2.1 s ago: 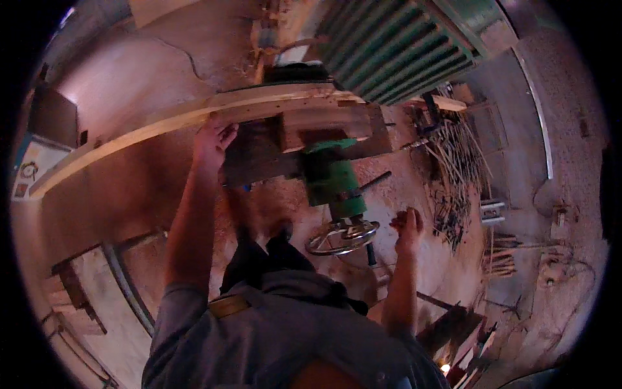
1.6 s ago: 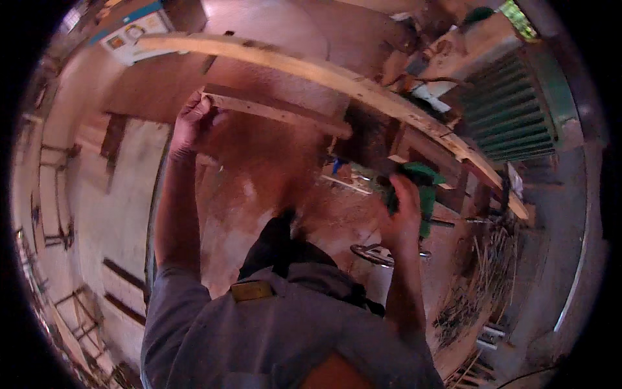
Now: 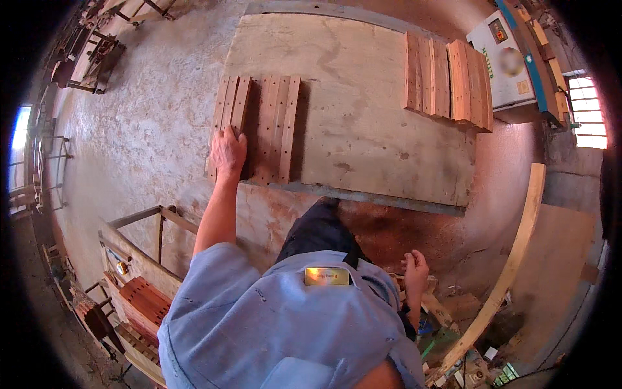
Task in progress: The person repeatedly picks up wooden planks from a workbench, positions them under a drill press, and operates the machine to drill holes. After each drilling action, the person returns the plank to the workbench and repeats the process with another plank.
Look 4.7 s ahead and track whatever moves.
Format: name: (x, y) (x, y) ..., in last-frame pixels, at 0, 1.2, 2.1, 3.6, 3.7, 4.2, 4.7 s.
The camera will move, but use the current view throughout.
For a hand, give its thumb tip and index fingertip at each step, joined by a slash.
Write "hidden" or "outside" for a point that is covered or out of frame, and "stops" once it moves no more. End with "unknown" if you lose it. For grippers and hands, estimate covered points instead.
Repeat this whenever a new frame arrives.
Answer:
wooden plank with holes: (433, 78) (433, 78) (434, 79) (431, 309) (431, 328) (464, 333) (452, 340)
left hand: (241, 135)/(231, 130) (240, 135)/(220, 115) (430, 110)/(426, 109) (459, 259)/(461, 249) (457, 282)/(462, 276) (479, 311)/(480, 309) (473, 311)/(472, 309)
right hand: (409, 255)/(410, 251) (397, 266)/(399, 262) (374, 301)/(372, 299) (402, 341)/(410, 332) (402, 355)/(408, 349) outside outside

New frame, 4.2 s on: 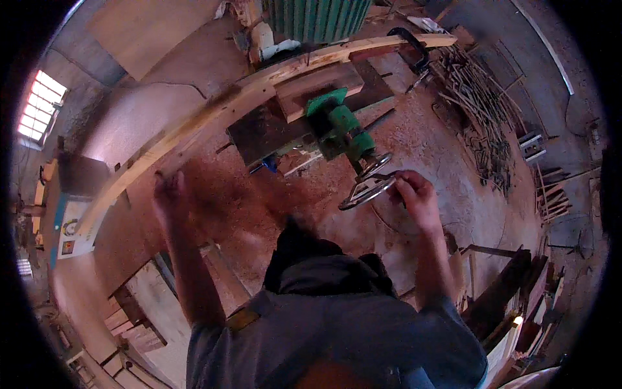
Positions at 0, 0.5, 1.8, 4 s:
wooden plank with holes: (209, 133) (247, 103) (295, 80) (290, 83)
black clamp lever: (378, 121) (378, 121) (337, 141) (328, 135)
left hand: (167, 178)/(169, 170) (195, 131)/(198, 128) (258, 100)/(260, 101) (259, 106)/(254, 103)
right hand: (399, 180)/(394, 175) (394, 189)/(390, 186) (290, 142)/(295, 137) unknown

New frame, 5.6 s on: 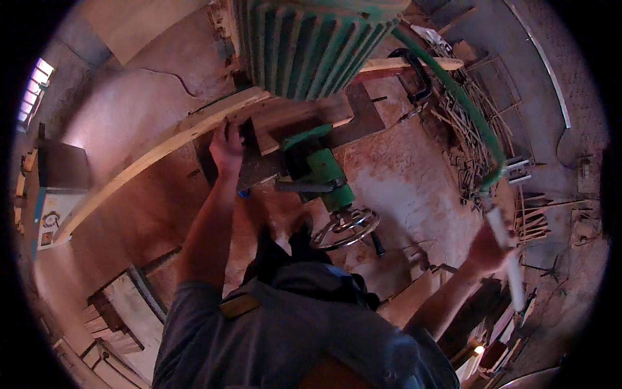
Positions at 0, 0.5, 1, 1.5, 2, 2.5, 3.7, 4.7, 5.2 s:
wooden plank with holes: (262, 106) (268, 103) (268, 105) (251, 113) (150, 190) (175, 271) outside outside outside
black clamp lever: (303, 187) (303, 187) (359, 172) stops
left hand: (233, 126)/(230, 121) (235, 118)/(234, 124) (233, 120)/(234, 124) (206, 132)/(214, 131) (110, 236)/(106, 221) (168, 321)/(169, 299) outside (121, 315)/(126, 318) (144, 335)/(144, 329)
right hand: (514, 251)/(513, 233) (501, 68)/(492, 49) (393, 127)/(384, 139) (416, 196)/(412, 196) (311, 212)/(313, 195) (244, 285)/(236, 268) (203, 290)/(203, 281) (252, 298)/(258, 290) (192, 316)/(181, 304)

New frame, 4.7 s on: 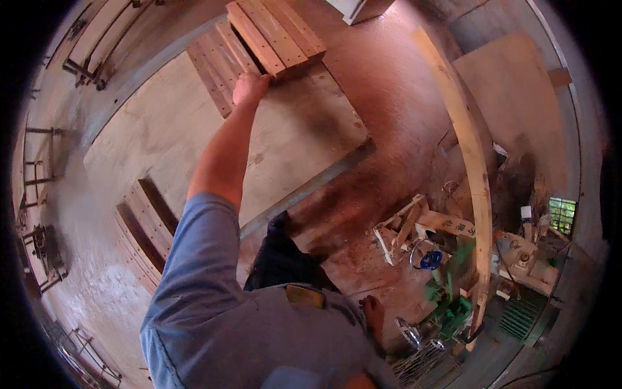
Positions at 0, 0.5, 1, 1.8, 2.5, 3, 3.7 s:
wooden plank with holes: (238, 51) (281, 112) (419, 271) (470, 241) (469, 246) (475, 272) (477, 281)
black clamp lever: (455, 332) (455, 332) (455, 332) (455, 332) (455, 332) (455, 332) (442, 327)
left hand: (265, 78)/(252, 80) (304, 167)/(305, 161) (382, 233)/(391, 224) (466, 211)/(467, 208) (465, 215)/(463, 212) (471, 247)/(466, 241) (473, 259)/(469, 251)
right hand: (366, 298)/(365, 296) (363, 259)/(374, 244) (397, 304)/(407, 283) (426, 363)/(426, 359) (431, 356)/(429, 352) (434, 354)/(432, 350) (449, 338)/(449, 331)

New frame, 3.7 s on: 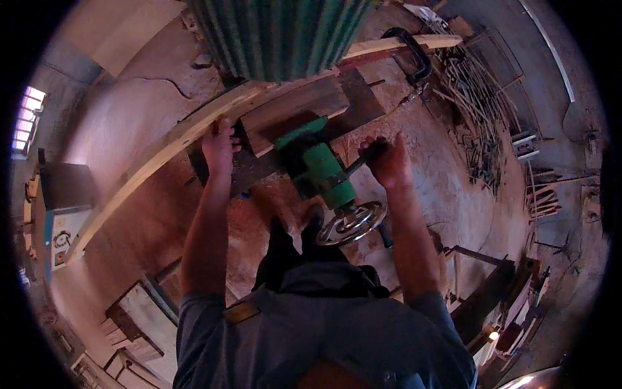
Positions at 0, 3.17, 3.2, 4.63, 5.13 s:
black clamp lever: (358, 163) (294, 189) stops
green drill feed lever with pale handle: hidden (547, 146) (545, 148) (530, 151) hidden
right hand: (397, 133)/(379, 137) (589, 242)/(582, 220) (585, 245)/(581, 222) (566, 233)/(564, 207) (436, 69)/(408, 51)

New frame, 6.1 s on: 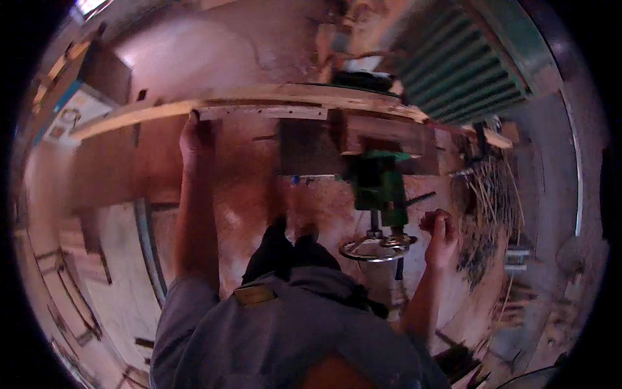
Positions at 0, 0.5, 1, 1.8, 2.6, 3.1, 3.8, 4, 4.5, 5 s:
wooden plank with holes: (260, 114) (213, 222) (150, 280) (160, 358) (170, 358) (170, 358) (170, 358) hidden hidden hidden
wooden plank with holes: hidden hidden (95, 277) (95, 277) (91, 279) (94, 279) (137, 305) (157, 299) (283, 269) (344, 236)
left hand: (194, 116)/(202, 109) (152, 225)/(163, 210) (181, 291)/(179, 284) (167, 358)/(166, 360) (110, 269)/(109, 275) (113, 270)/(114, 273) (165, 296)/(172, 287) (151, 297)/(156, 287) (189, 247)/(198, 233) (232, 194)/(242, 185)
right hand: (437, 217)/(433, 212) (278, 236)/(275, 212) (233, 279)/(224, 264) (210, 260)/(211, 252) (247, 266)/(252, 260) (247, 265)/(251, 263) (170, 289)/(161, 279) (203, 277)/(197, 269) (348, 260)/(347, 244) (397, 246)/(402, 233)

